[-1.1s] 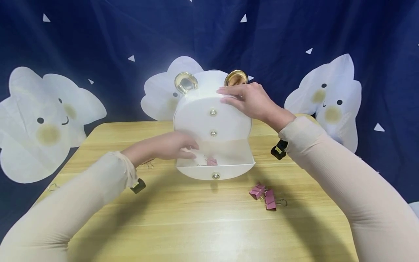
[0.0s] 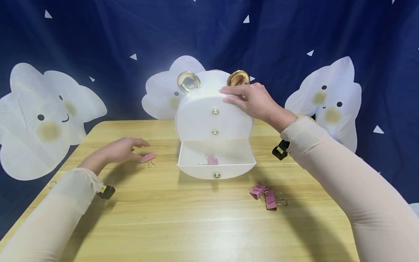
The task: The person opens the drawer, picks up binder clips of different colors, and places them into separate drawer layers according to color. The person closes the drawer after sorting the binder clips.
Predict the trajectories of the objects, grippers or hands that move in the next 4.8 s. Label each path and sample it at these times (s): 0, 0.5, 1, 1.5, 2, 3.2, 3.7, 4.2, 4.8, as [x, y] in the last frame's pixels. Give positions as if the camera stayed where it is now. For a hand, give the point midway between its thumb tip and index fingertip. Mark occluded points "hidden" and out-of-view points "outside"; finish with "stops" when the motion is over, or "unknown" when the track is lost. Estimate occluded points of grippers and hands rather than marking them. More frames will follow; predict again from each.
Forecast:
pink binder clip: [148, 157] [149, 158] [153, 158] [154, 152] [165, 140] [196, 155] [203, 163] stops
left hand: [145, 153] [147, 160] [152, 159] [152, 153] [163, 143] [192, 158] [194, 157] [176, 149] [128, 143]

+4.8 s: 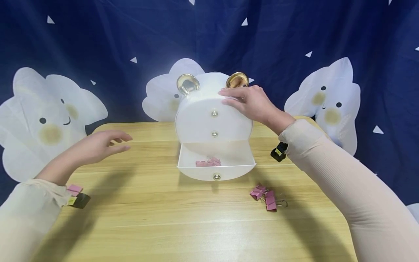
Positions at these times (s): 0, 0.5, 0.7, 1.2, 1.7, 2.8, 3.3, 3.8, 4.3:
pink binder clip: [73, 192] [73, 192] [73, 192] [74, 193] [75, 194] [99, 173] [122, 161] [150, 149] [170, 146]
left hand: [128, 144] [93, 162] [84, 174] [78, 192] [79, 195] [102, 173] [123, 160] [152, 150] [172, 151]

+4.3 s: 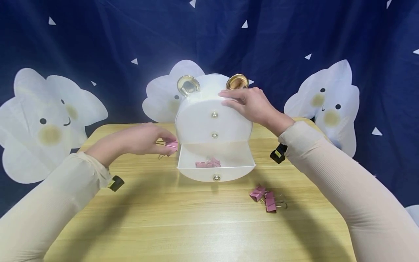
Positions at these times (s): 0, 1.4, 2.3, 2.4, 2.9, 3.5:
pink binder clip: [171, 147] [206, 156] stops
left hand: [172, 152] [206, 158] [201, 118] [199, 111] [203, 95] [209, 97]
right hand: [221, 98] [222, 98] [222, 98] [221, 98] [222, 97] [239, 114]

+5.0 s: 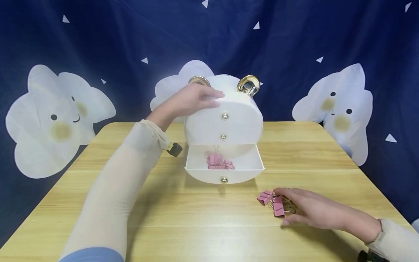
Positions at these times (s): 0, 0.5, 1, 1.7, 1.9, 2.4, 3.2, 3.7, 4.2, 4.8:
pink binder clip: [278, 207] [282, 208] [282, 185] [258, 155] [254, 153] [250, 156] [237, 162] stops
right hand: [277, 208] [280, 212] [282, 190] [258, 160] [254, 159] [251, 161] [248, 159] [265, 165] [272, 179] [263, 196]

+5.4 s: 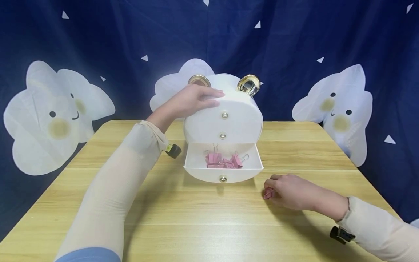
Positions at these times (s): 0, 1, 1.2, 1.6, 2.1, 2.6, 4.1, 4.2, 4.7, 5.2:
pink binder clip: [268, 194] [272, 161] [264, 155] [244, 153] [228, 155] stops
right hand: [266, 198] [271, 168] [264, 162] [244, 158] [228, 160] [225, 153] [223, 191] [223, 190] [221, 186] [219, 184]

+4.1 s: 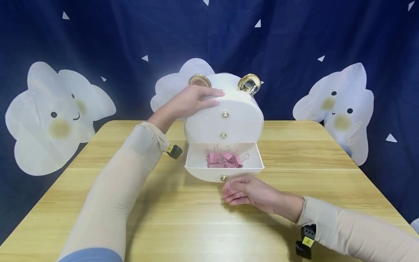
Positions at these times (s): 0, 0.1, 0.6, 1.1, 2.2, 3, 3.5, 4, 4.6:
white drawer with gold knob: [224, 167] [224, 167] [224, 167] [224, 168] [225, 164] [223, 154] [223, 152] [223, 150] [223, 149]
right hand: [224, 191] [224, 189] [222, 185] [220, 183] [220, 177] [219, 164] [219, 161] [218, 158] [218, 156]

